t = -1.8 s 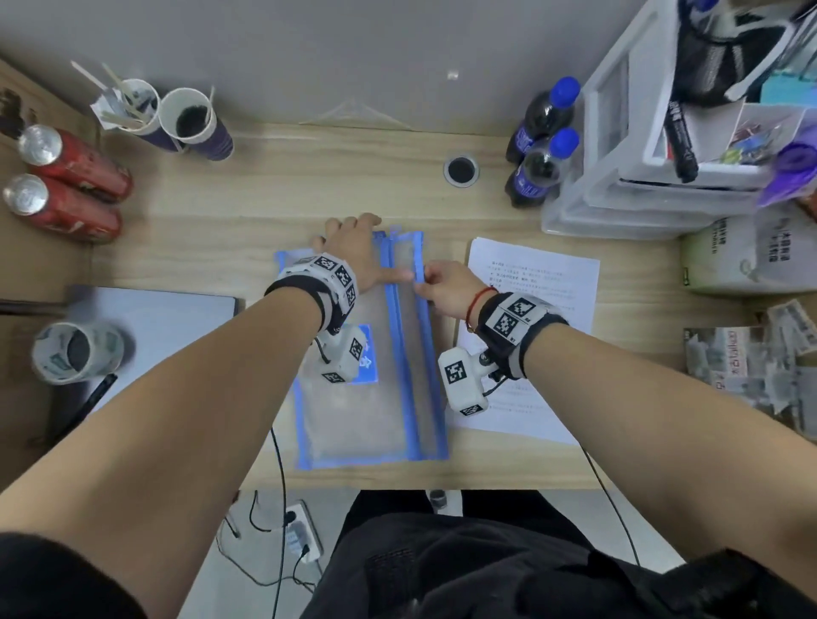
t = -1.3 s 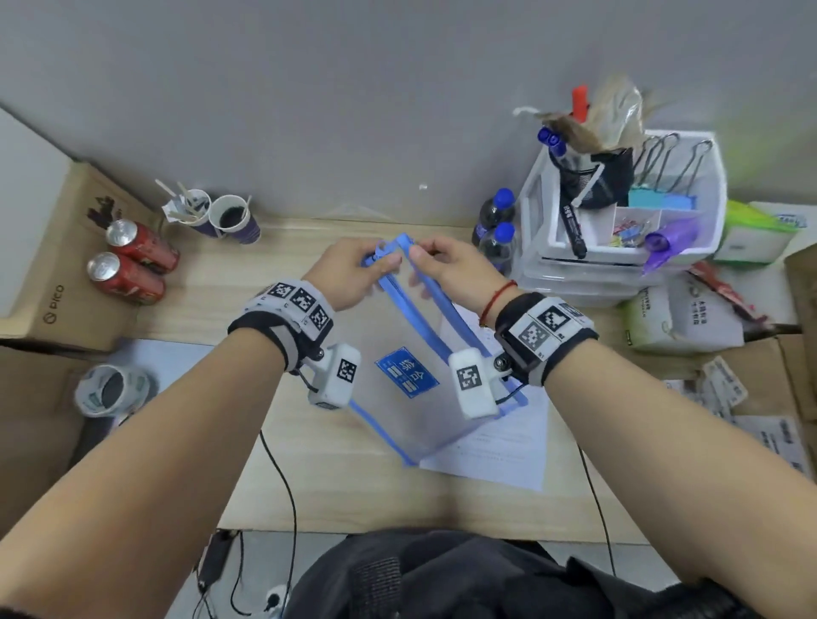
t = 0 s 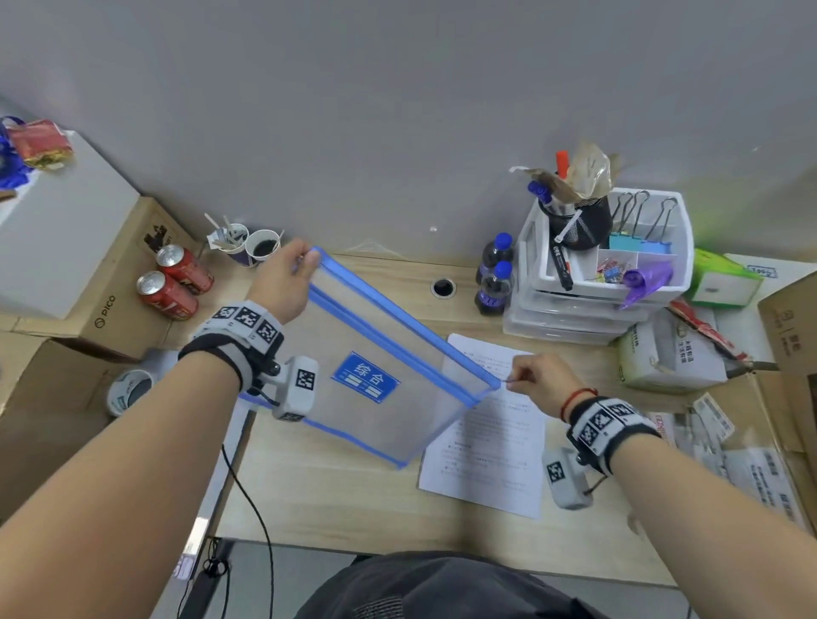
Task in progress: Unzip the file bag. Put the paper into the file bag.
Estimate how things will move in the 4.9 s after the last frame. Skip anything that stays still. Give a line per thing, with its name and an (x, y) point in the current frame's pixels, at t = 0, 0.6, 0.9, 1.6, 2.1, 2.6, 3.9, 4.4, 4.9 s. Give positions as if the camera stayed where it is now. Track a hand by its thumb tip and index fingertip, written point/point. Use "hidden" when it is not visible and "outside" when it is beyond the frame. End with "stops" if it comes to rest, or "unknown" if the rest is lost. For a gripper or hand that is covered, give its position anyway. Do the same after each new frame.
translucent mesh file bag with blue trim: (364, 368) (379, 383) (409, 410) (350, 385) (350, 385) (350, 385) (342, 386) (344, 383) (351, 387)
stack of printed white paper: (485, 425) (485, 425) (485, 425) (485, 425) (489, 419) (506, 397) (476, 418) (461, 437) (455, 411)
left hand: (317, 251)/(315, 267) (418, 309)/(377, 271) (402, 364)/(389, 299) (416, 406)/(417, 401) (477, 413)/(450, 409) (473, 391)/(470, 382) (397, 429)/(365, 387) (375, 395)/(367, 406) (382, 388)/(383, 376)
right hand: (509, 389)/(515, 389) (423, 373)/(426, 383) (432, 373)/(435, 382) (519, 411)/(552, 410) (518, 411)/(541, 411) (523, 399)/(530, 385) (505, 407)/(510, 412) (486, 421)/(493, 426) (479, 401)/(485, 406)

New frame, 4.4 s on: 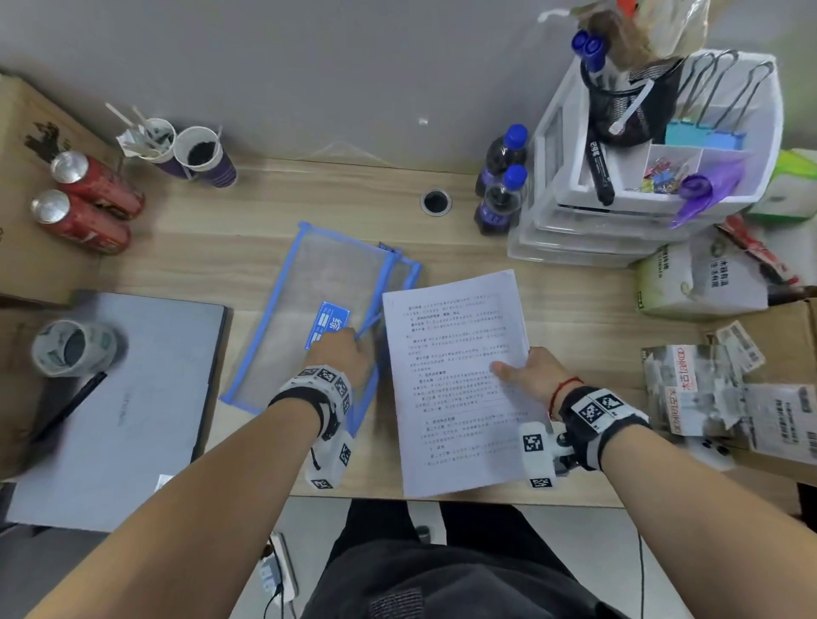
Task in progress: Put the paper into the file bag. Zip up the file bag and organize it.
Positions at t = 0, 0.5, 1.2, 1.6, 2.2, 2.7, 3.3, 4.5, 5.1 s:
translucent mesh file bag with blue trim: (322, 327) (329, 333) (350, 334) (380, 338) (393, 343) (397, 361) (401, 359) (376, 275) (376, 272)
stack of printed white paper: (460, 380) (453, 353) (439, 327) (386, 337) (390, 343) (393, 361) (398, 359) (373, 275) (373, 272)
left hand: (359, 339)/(350, 351) (367, 332)/(367, 316) (403, 366)/(401, 311) (431, 356)/(430, 295) (358, 340)/(346, 367) (376, 375)/(336, 339) (383, 393)/(342, 334) (386, 324)/(392, 301) (385, 315)/(381, 332)
right hand: (489, 363)/(495, 366) (482, 342)/(487, 347) (455, 317)/(460, 313) (434, 354)/(425, 354) (427, 359)/(422, 346) (440, 380)/(446, 382) (448, 378)/(467, 385) (398, 325)/(399, 315) (380, 317)/(388, 310)

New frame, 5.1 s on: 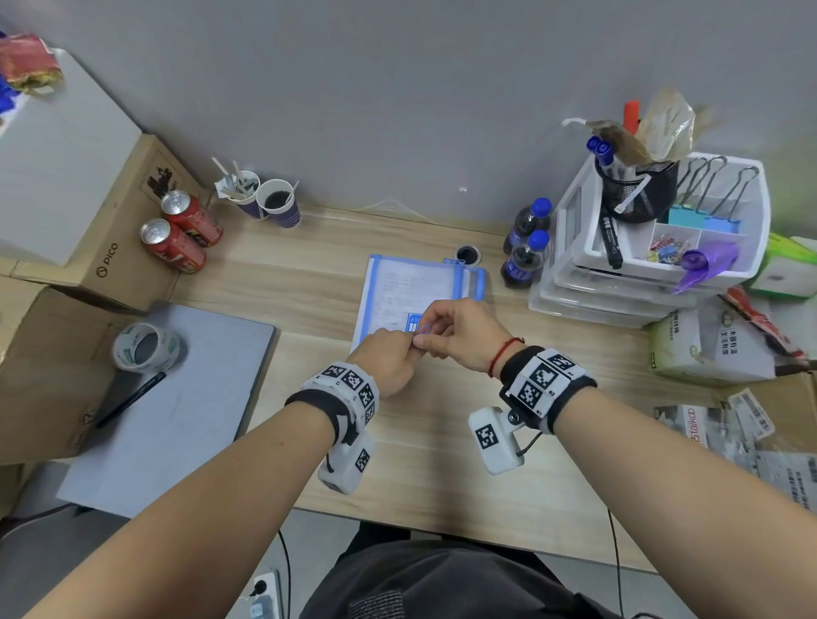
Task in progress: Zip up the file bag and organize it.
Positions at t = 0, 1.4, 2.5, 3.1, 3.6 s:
translucent mesh file bag with blue trim: (414, 306) (410, 316) (378, 347) (400, 309) (402, 285)
stack of printed white paper: (411, 306) (407, 316) (374, 344) (400, 310) (401, 287)
left hand: (418, 343)/(412, 359) (412, 350)/(408, 340) (351, 393)/(310, 379) (349, 351)/(309, 332) (346, 331)/(323, 307)
right hand: (415, 344)/(422, 338) (449, 333)/(448, 334) (433, 391)/(444, 384) (460, 349)/(484, 332) (459, 323)/(478, 307)

